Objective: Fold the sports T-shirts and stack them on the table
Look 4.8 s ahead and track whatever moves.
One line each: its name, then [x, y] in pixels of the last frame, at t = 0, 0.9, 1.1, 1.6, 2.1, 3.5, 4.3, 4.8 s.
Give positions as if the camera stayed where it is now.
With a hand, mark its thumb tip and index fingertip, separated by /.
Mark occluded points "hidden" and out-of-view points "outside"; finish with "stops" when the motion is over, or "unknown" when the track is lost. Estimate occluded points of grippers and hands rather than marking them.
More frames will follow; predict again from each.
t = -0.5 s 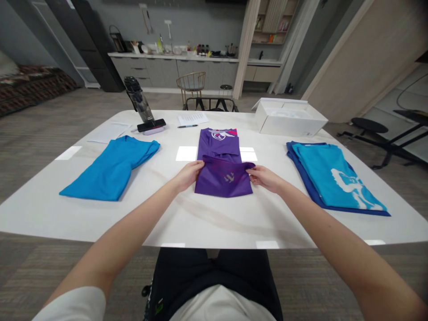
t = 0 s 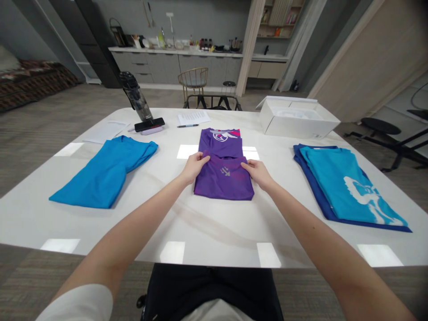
dark purple sports T-shirt: [223, 169] [222, 146] [222, 149] [222, 150] [222, 150] [222, 150] [225, 169] [228, 191]
left hand: [213, 157]/[208, 159] [205, 123]/[205, 121] [214, 131]/[218, 128] [213, 133]/[212, 128] [220, 140]/[218, 136] [219, 168]/[219, 159] [194, 192]/[203, 194] [207, 172]/[206, 168]
right hand: [239, 162]/[243, 167] [238, 128]/[239, 130] [231, 130]/[232, 127] [231, 134]/[235, 130] [222, 140]/[223, 136] [226, 166]/[226, 157] [253, 195]/[249, 198] [247, 176]/[247, 173]

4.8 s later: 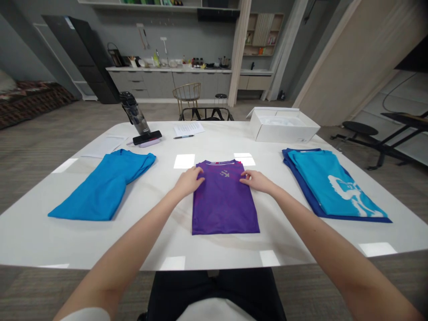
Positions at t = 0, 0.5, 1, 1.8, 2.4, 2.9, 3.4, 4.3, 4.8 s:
dark purple sports T-shirt: [224, 196] [224, 198] [226, 193] [394, 177] [387, 215] [335, 186] [330, 186] [335, 181] [335, 181]
left hand: [203, 179]/[202, 175] [205, 170]/[201, 169] [205, 161]/[207, 160] [353, 129]/[341, 130] [347, 174]/[341, 177] [302, 156]/[301, 158] [300, 157]/[296, 149] [205, 181]/[209, 179] [112, 179]/[114, 176]
right hand: [241, 181]/[241, 178] [234, 171]/[236, 169] [246, 170]/[244, 162] outside outside/[417, 178] [345, 156]/[345, 152] [335, 164]/[341, 155] [219, 181]/[217, 182] [139, 186]/[139, 188]

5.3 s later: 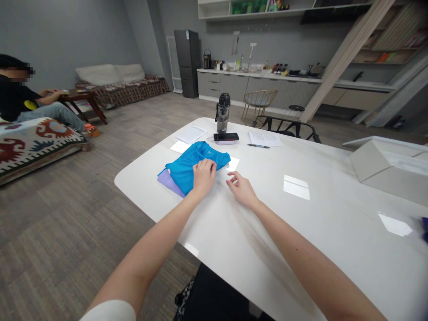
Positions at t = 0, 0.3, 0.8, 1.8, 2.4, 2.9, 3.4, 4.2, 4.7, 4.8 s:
blue T-shirt with white PEAK logo: [194, 165] [235, 178] [296, 200] [332, 217] [343, 243] [340, 246] [312, 235] [310, 235] [312, 226] [312, 226]
left hand: [215, 166]/[216, 167] [275, 184]/[277, 187] [323, 226]/[326, 220] [332, 233]/[338, 217] [360, 226]/[349, 221] [330, 204]/[326, 207] [263, 183]/[261, 185] [279, 189]/[288, 184] [249, 175]/[253, 172] [246, 174]/[250, 171]
right hand: [228, 182]/[227, 176] [274, 191]/[272, 183] [353, 232]/[348, 229] [341, 269]/[343, 278] [353, 238]/[345, 234] [345, 232]/[335, 227] [331, 238]/[333, 245] [287, 201]/[289, 205] [323, 211]/[327, 216] [326, 212]/[331, 218]

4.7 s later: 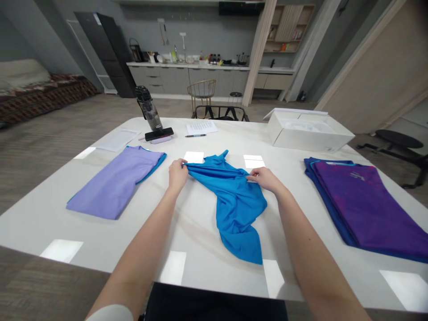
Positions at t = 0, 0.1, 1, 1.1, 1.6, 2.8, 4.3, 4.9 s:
blue T-shirt with white PEAK logo: [233, 194] [232, 194] [238, 192] [237, 192] [244, 187] [245, 191] [239, 188] [240, 181]
left hand: [183, 167]/[188, 163] [180, 167]/[185, 163] [191, 152]/[192, 152] [179, 151]/[178, 150] [171, 156]/[168, 151] [209, 154]/[202, 149] [209, 136]/[209, 138] [218, 148]/[220, 146]
right hand: [246, 178]/[250, 180] [248, 178]/[252, 181] [252, 173]/[262, 176] [260, 170]/[270, 175] [286, 171]/[290, 170] [295, 162]/[296, 159] [247, 139]/[249, 141] [251, 145]/[252, 145]

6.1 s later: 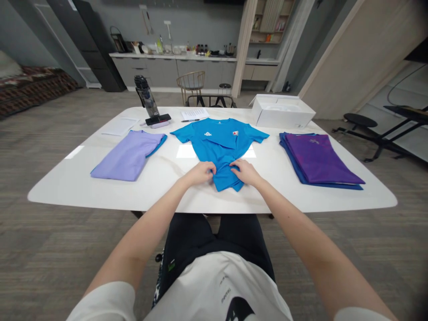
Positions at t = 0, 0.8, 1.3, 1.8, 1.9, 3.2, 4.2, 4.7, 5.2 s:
blue T-shirt with white PEAK logo: [222, 152] [215, 155] [221, 162] [222, 162] [222, 162] [226, 161] [221, 163] [222, 168] [222, 168]
left hand: [211, 175]/[216, 177] [206, 183]/[203, 178] [197, 183]/[193, 183] [210, 189]/[213, 186] [210, 189]/[213, 185] [172, 197]/[174, 198] [198, 185]/[194, 186] [207, 163]/[205, 161] [203, 149]/[199, 142]
right hand: [232, 168]/[229, 166] [232, 177]/[228, 175] [262, 184]/[262, 182] [267, 180]/[273, 179] [263, 179]/[267, 177] [194, 197]/[194, 198] [251, 183]/[255, 182] [250, 159]/[252, 157] [251, 141]/[253, 141]

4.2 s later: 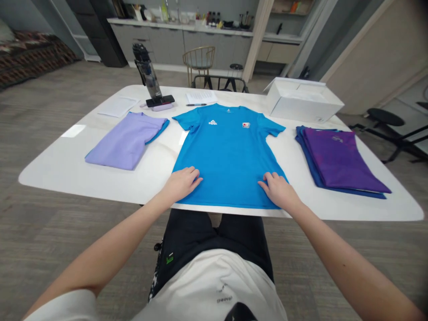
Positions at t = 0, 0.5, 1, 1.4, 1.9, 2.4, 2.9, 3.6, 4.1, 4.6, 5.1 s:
left hand: [201, 180]/[196, 181] [213, 156]/[211, 153] [209, 139]/[205, 130] [202, 115]/[193, 115] [204, 114]/[196, 111] [201, 113]/[193, 111] [208, 113]/[202, 107] [248, 111]/[248, 110] [250, 108]/[251, 110] unknown
right hand: [260, 182]/[264, 181] [262, 154]/[263, 152] [264, 134]/[266, 133] [260, 120]/[264, 121] [257, 116]/[264, 117] [262, 115]/[271, 117] [271, 117]/[273, 119] [283, 123]/[283, 124] [285, 121]/[284, 123] [240, 90]/[238, 93] [244, 112]/[243, 112]

